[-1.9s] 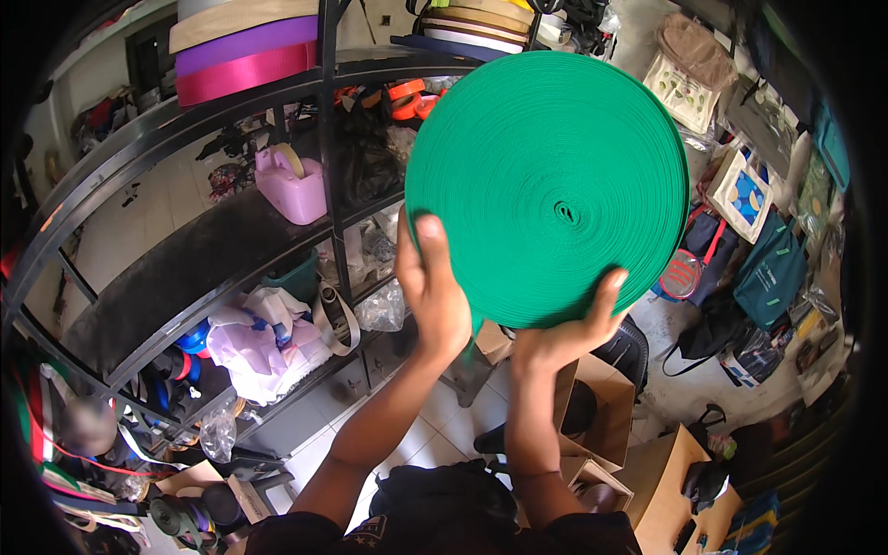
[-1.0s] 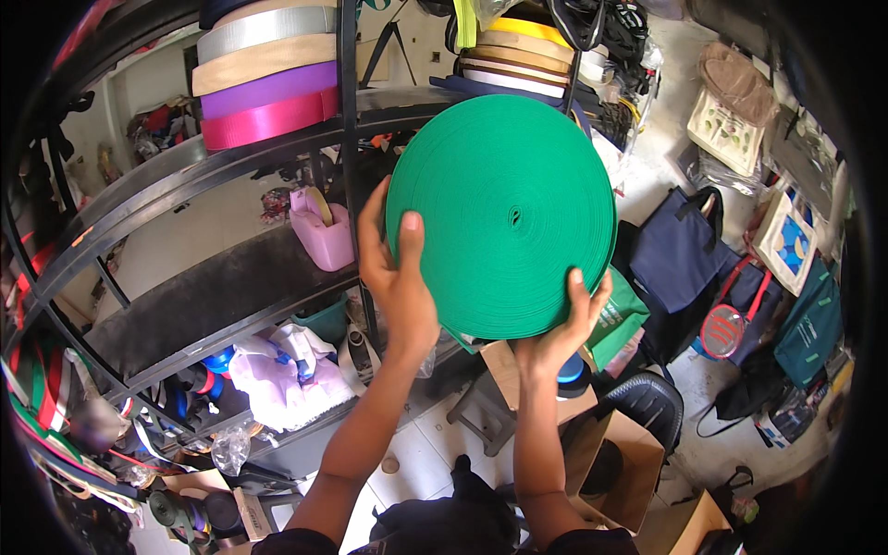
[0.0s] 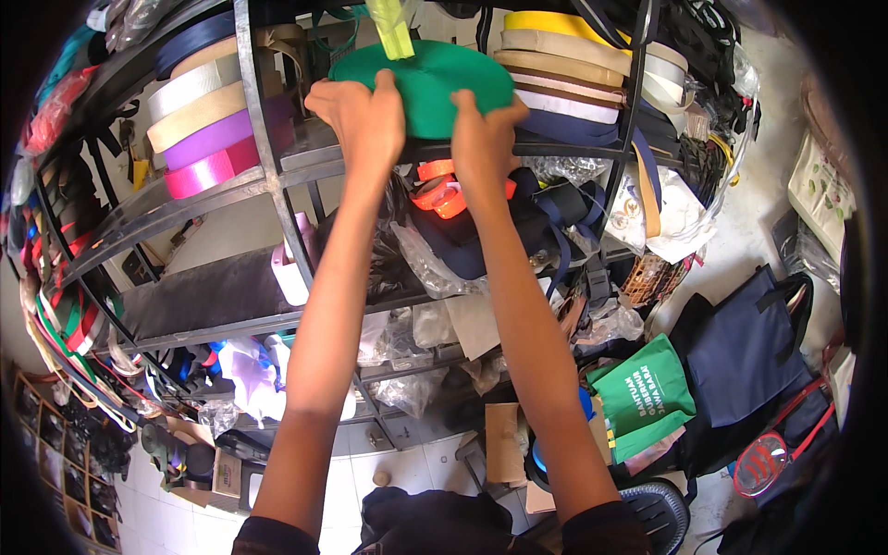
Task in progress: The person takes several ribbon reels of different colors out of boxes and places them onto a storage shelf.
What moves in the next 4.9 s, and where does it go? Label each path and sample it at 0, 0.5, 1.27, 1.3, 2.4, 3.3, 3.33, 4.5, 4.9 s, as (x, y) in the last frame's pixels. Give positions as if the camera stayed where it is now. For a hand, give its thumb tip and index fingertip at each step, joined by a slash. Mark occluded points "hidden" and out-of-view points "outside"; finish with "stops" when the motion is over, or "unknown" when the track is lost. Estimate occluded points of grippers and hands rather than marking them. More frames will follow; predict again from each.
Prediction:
green ribbon reel: (422, 86) (417, 107) (413, 117) (414, 116) (387, 118) (371, 119) (367, 119) stops
left hand: (392, 75)/(345, 88) (385, 88)/(344, 95) (385, 103)/(356, 106) (384, 108)/(353, 110) (362, 327)/(361, 317) (380, 164)/(324, 133) (376, 164)/(319, 134) (383, 170)/(316, 139) (379, 166)/(314, 139)
right hand: (474, 88)/(511, 92) (443, 96)/(480, 97) (449, 119)/(482, 110) (449, 121)/(482, 110) (388, 131)/(406, 106) (409, 107)/(454, 132) (406, 107)/(452, 132) (414, 83)/(446, 98) (415, 82)/(458, 112)

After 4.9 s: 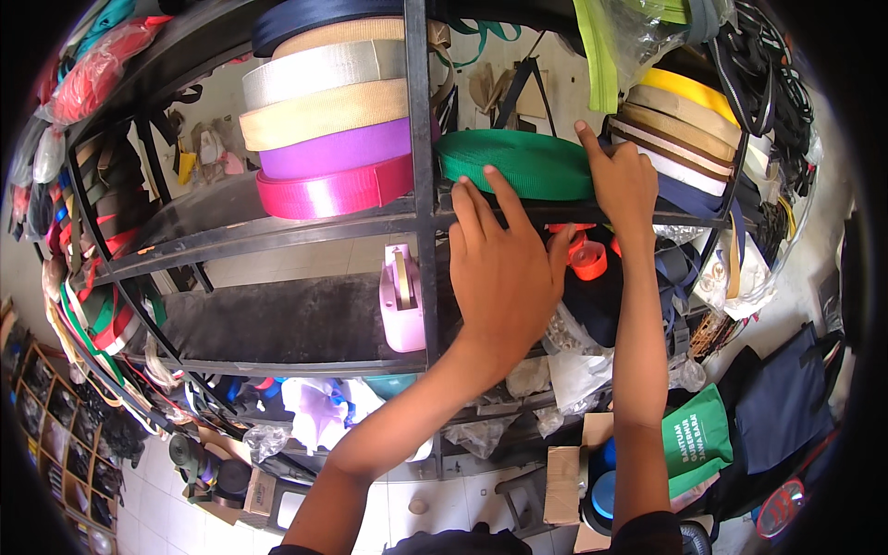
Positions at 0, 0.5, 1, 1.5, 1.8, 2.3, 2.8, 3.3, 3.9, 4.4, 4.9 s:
left hand: (564, 226)/(490, 177) (595, 358)/(581, 338) (555, 508)/(556, 501) outside outside outside outside outside outside outside outside
right hand: (579, 128)/(607, 166) (603, 132)/(602, 144) (572, 484)/(566, 482) outside outside outside outside outside outside outside outside

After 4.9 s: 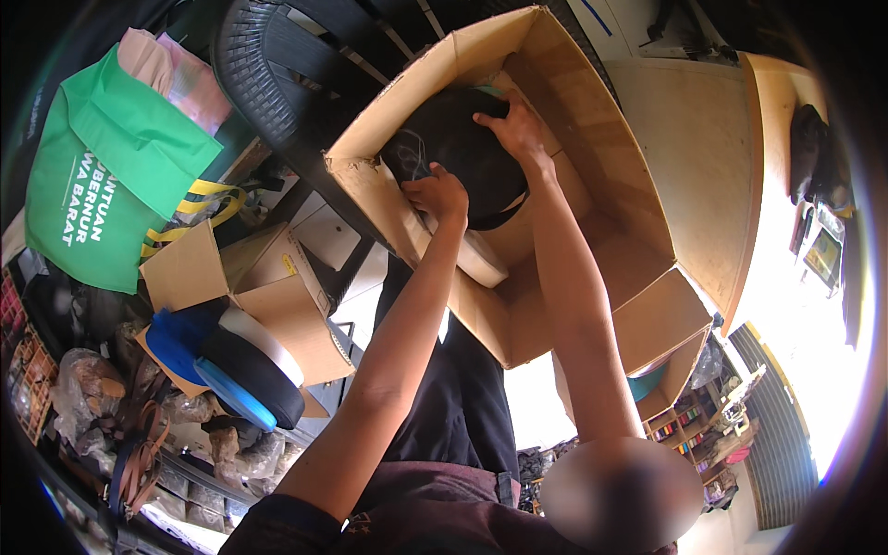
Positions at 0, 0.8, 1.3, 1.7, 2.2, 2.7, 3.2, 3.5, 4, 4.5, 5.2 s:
black ribbon reel: (462, 155) (464, 168) (523, 257) (554, 282) (510, 219) (511, 233) (514, 222) (533, 252) (697, 546) hidden hidden
left hand: (433, 165)/(403, 185) (405, 172)/(407, 190) (469, 238)/(522, 204) (505, 285)/(521, 251) (467, 215)/(499, 187) (484, 225)/(508, 210) (474, 178)/(509, 170) (464, 193)/(499, 186) (621, 468)/(732, 446) unknown
right hand: (474, 115)/(502, 95) (479, 185)/(515, 143) (535, 293)/(555, 256) (557, 319)/(572, 280) (508, 247)/(536, 216) (543, 223)/(530, 218) (515, 259)/(540, 215) (546, 285)/(565, 251) (675, 544)/(744, 504) unknown

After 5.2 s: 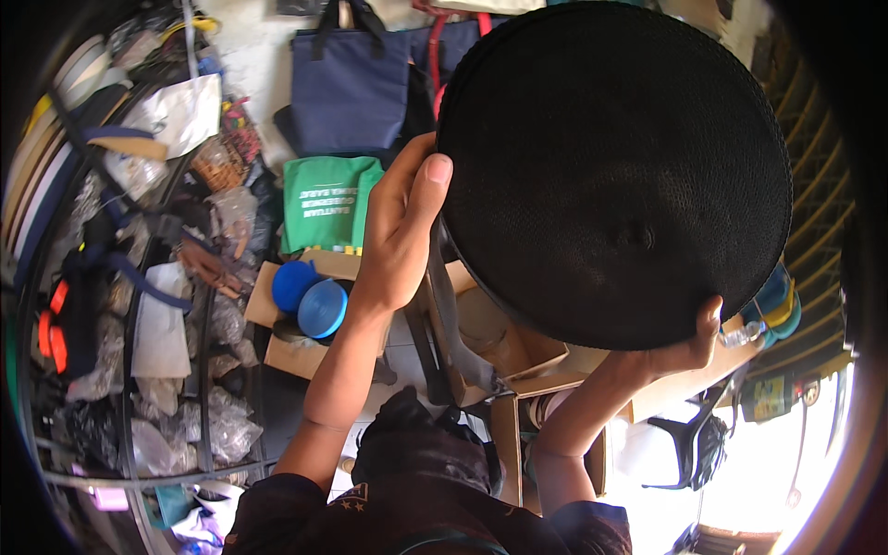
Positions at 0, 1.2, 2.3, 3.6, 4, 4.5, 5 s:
right hand: (704, 307)/(697, 266) outside/(122, 461) (217, 443)/(164, 347) unknown

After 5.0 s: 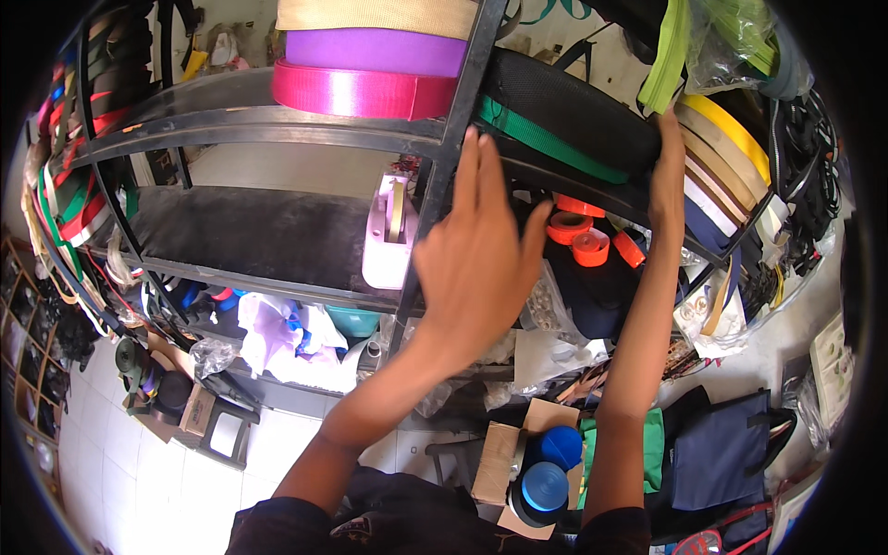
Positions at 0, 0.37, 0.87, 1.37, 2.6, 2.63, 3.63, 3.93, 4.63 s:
black ribbon reel: (572, 114) (571, 115) (594, 114) (602, 125) (584, 103) stops
left hand: (534, 212)/(477, 148) (507, 258)/(497, 226) (620, 157)/(625, 100) (616, 154)/(614, 102) (584, 348)/(587, 325) (564, 364)/(567, 347) outside outside outside
right hand: (682, 107)/(658, 101) (625, 136)/(656, 109) (628, 128)/(631, 100) (631, 157)/(637, 117) (700, 117)/(678, 116) (700, 133)/(679, 130) outside outside outside

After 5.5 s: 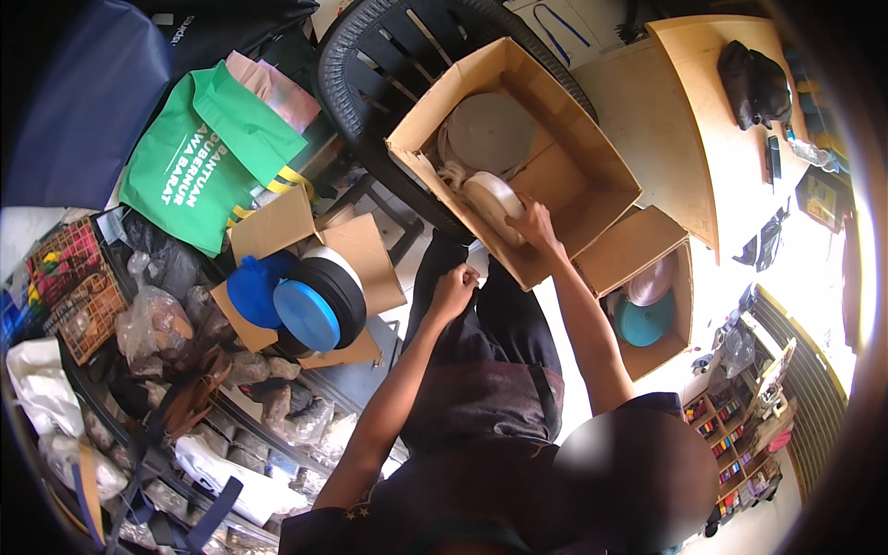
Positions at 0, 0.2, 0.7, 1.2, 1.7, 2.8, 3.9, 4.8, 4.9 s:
white ribbon reel: (495, 208) (534, 209) (575, 269) outside hidden outside outside outside outside
left hand: (475, 276)/(475, 276) (493, 265)/(493, 268) (520, 246)/(525, 232) (437, 533)/(421, 413) unknown
right hand: (508, 222)/(517, 197) (550, 226)/(562, 205) (616, 308)/(625, 263) outside unknown

